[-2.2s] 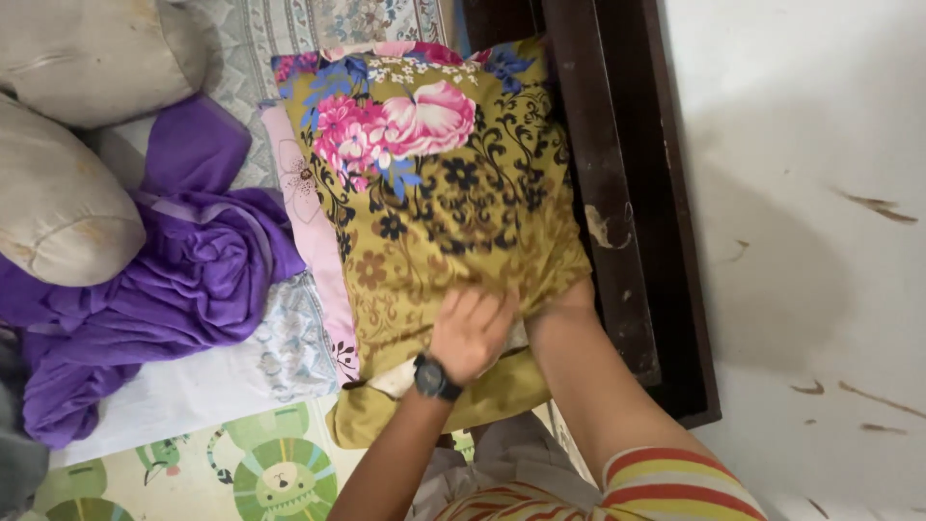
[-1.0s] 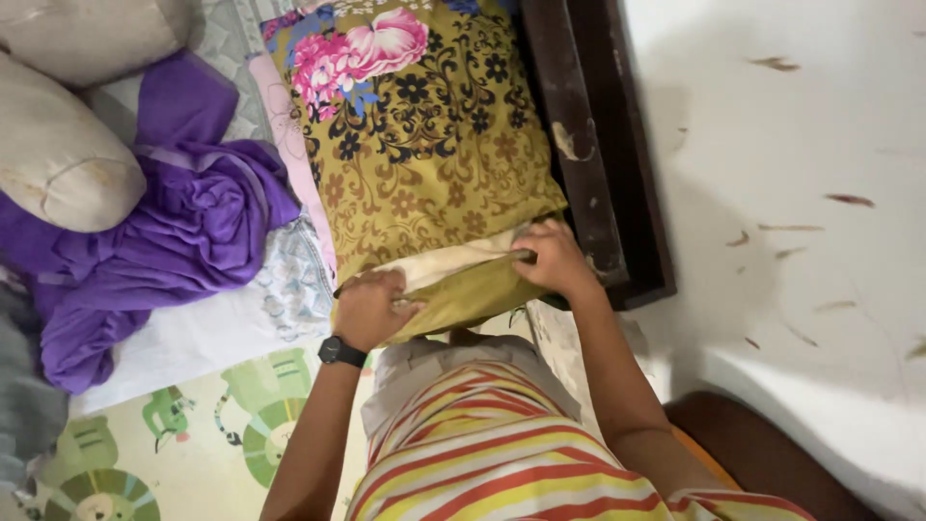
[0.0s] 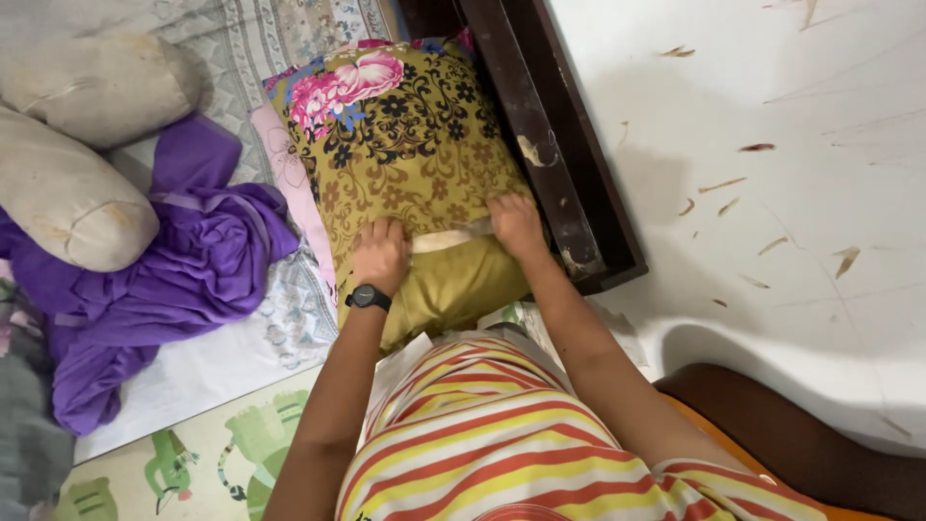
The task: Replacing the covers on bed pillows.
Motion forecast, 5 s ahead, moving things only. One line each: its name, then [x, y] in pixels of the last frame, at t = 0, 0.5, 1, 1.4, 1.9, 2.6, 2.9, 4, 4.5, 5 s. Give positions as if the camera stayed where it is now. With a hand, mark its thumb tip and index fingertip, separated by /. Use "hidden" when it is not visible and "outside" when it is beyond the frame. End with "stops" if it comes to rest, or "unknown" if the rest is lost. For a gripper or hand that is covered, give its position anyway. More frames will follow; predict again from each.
pillow in olive cover with pink flowers: [408, 181] [411, 183] [412, 184] [413, 185] [411, 172] [427, 173] [431, 182] [506, 156] [501, 171] [457, 162]
left hand: [402, 241]/[397, 224] [387, 284]/[395, 262] [380, 271]/[386, 261] [391, 269]/[391, 255] [396, 290]/[396, 278] [359, 227]/[328, 228] [370, 230]/[367, 216] [429, 234]/[426, 217] [437, 227]/[458, 232] [342, 221]/[344, 209]
right hand: [494, 214]/[490, 199] [515, 237]/[510, 232] [517, 250]/[508, 240] [517, 246]/[511, 237] [508, 266]/[499, 254] [481, 223]/[503, 197] [408, 201]/[437, 160] [541, 127]/[543, 121] [581, 123]/[578, 109] [553, 77]/[543, 71]

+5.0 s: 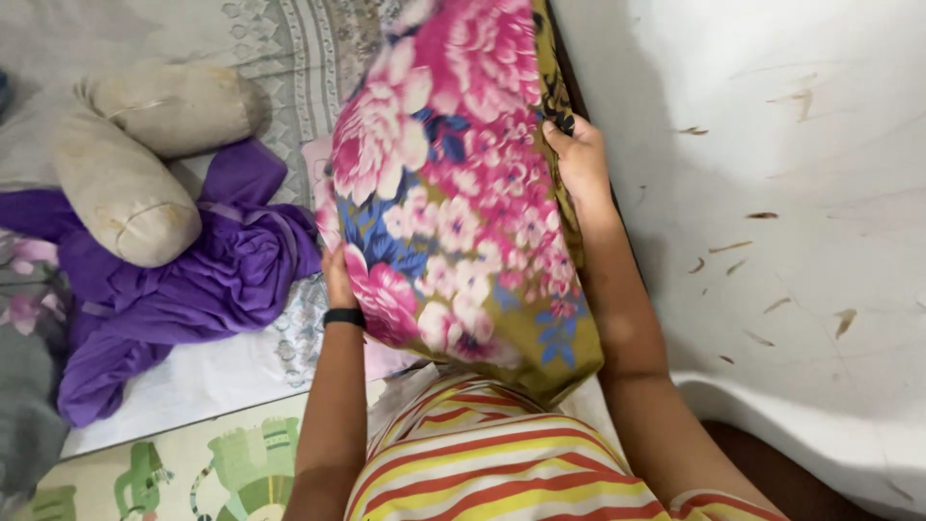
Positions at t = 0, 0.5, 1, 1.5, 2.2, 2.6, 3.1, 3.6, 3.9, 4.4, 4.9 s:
pillow in olive cover with pink flowers: [456, 195] [432, 189] [424, 213] [428, 185] [416, 212] stops
left hand: [343, 242]/[346, 232] [348, 224]/[334, 208] [370, 266]/[339, 270] [337, 213]/[339, 213] [430, 248]/[392, 217] [441, 259]/[417, 222] [438, 257]/[411, 225] [433, 280]/[407, 253] [425, 295]/[403, 270] [347, 336]/[315, 313] [232, 410]/[179, 396]
right hand: [547, 121]/[538, 116] [531, 123]/[525, 113] [518, 227]/[525, 241] [538, 179]/[538, 183] [470, 226]/[489, 198] [447, 244]/[460, 209] [442, 244]/[454, 208] [446, 252]/[456, 216] [453, 252]/[464, 216] [385, 292]/[388, 248] [259, 361]/[239, 316]

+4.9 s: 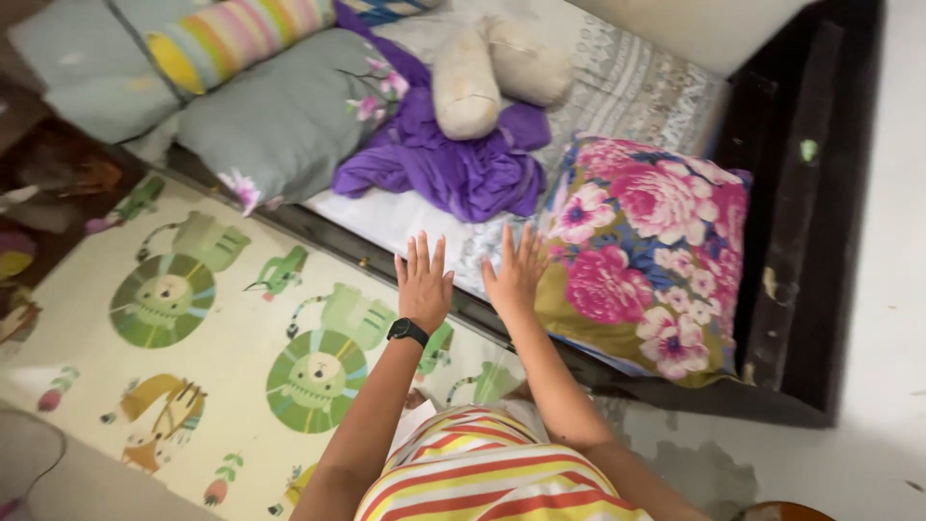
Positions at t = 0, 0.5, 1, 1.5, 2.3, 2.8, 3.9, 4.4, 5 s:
pillow in grey cover with pink blossoms: [289, 116] [289, 116] [289, 116] [289, 116] [289, 116] [289, 116] [359, 159] [406, 150] [427, 219]
left hand: [451, 273]/[439, 237] [400, 232]/[381, 195] [398, 195]/[373, 156] [402, 193]/[376, 155] [357, 223]/[347, 187] [373, 267]/[352, 243] [370, 237]/[363, 240] [383, 202]/[369, 208] [385, 161]/[373, 162]
right hand: [483, 260]/[508, 224] [435, 214]/[457, 172] [429, 177]/[445, 133] [423, 181]/[432, 135] [369, 198]/[377, 155] [373, 226]/[388, 192] [379, 201]/[383, 217] [410, 193]/[414, 192] [428, 236]/[427, 225]

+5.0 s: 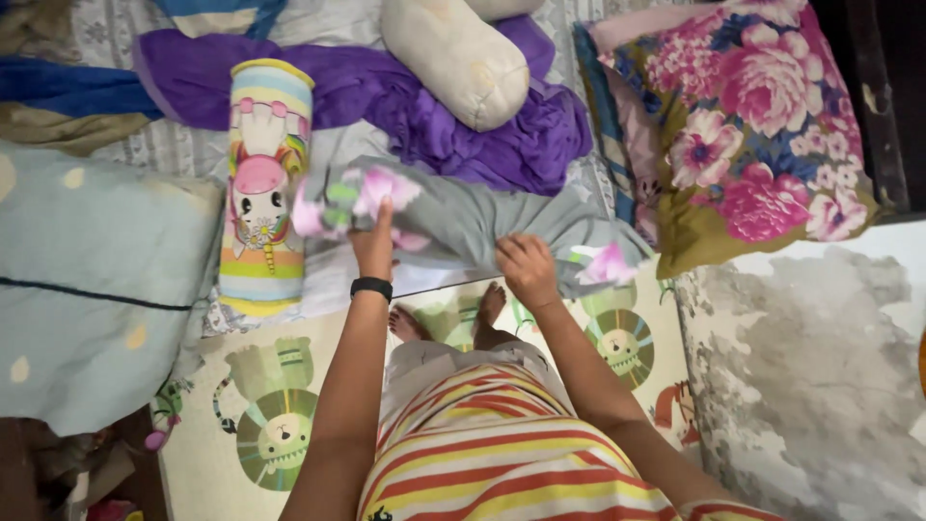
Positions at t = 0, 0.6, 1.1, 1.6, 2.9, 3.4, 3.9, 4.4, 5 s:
pillow in grey cover with pink blossoms: [463, 224] [435, 217] [469, 139] [517, 158] [512, 153] [511, 163] [544, 164] [578, 166] [552, 168]
left hand: [384, 204]/[363, 208] [359, 234]/[359, 232] [474, 257]/[469, 239] [489, 300]/[489, 271] [476, 276]/[470, 269] [430, 244]/[424, 244] [396, 223]/[371, 195] [396, 219]/[392, 213] [403, 214]/[407, 226]
right hand: [504, 258]/[498, 250] [505, 259]/[504, 230] [591, 175]/[601, 155] [445, 282]/[459, 223] [474, 257]/[464, 249] [498, 277]/[500, 272] [533, 273]/[535, 266] [556, 276]/[559, 272] [438, 282]/[434, 280]

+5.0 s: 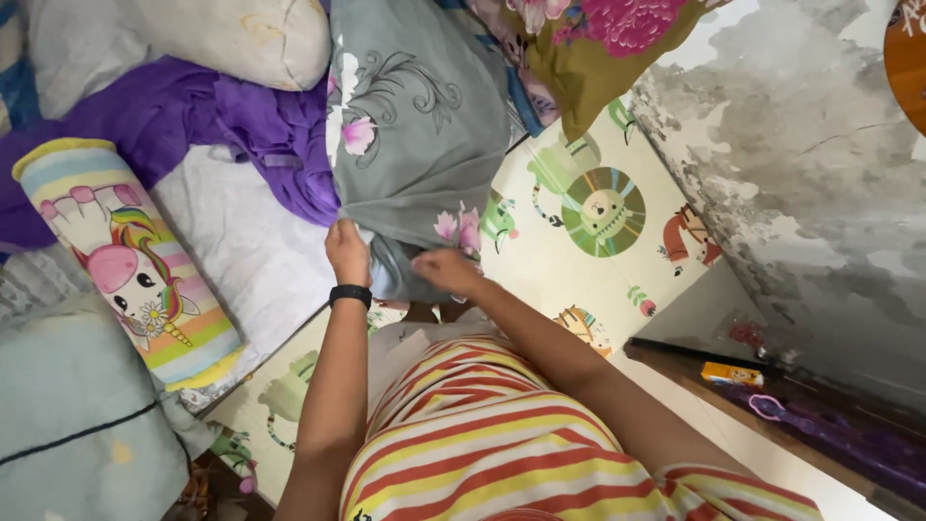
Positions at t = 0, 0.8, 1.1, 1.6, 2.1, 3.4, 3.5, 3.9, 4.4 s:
pillow in grey cover with pink blossoms: [417, 130] [401, 130] [419, 130] [444, 134] [430, 131] [426, 163] stops
left hand: [345, 219]/[356, 228] [360, 211]/[370, 218] [392, 216]/[377, 214] [373, 246]/[367, 246] [390, 264]/[357, 245] [350, 252]/[344, 266] [413, 290]/[407, 291] [401, 270]/[384, 255] [373, 284]/[359, 248]
right hand: [415, 266]/[412, 264] [393, 232]/[399, 222] [394, 230]/[401, 218] [425, 221]/[430, 203] [403, 231]/[406, 211] [479, 265]/[491, 236] [471, 261]/[483, 234] [460, 261]/[470, 235] [492, 273]/[487, 251]

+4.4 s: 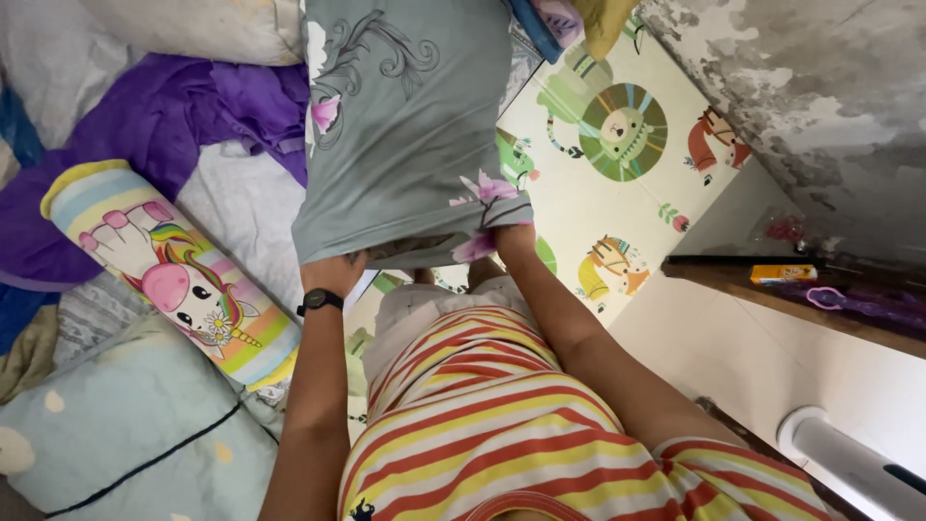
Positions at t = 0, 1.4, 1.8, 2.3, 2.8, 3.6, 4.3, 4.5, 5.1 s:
left hand: [367, 249]/[347, 214] [373, 264]/[370, 243] [373, 237]/[370, 225] [372, 216]/[371, 201] [362, 231]/[358, 214] [349, 221]/[335, 211] [352, 314]/[346, 313] [340, 253]/[327, 256] [338, 244]/[332, 246]
right hand: [497, 219]/[490, 196] [505, 209]/[507, 195] [486, 219]/[489, 199] [499, 202]/[500, 190] [510, 207]/[515, 182] [510, 238]/[509, 217] [500, 258]/[504, 259] [487, 255]/[490, 256] [476, 251]/[477, 247]

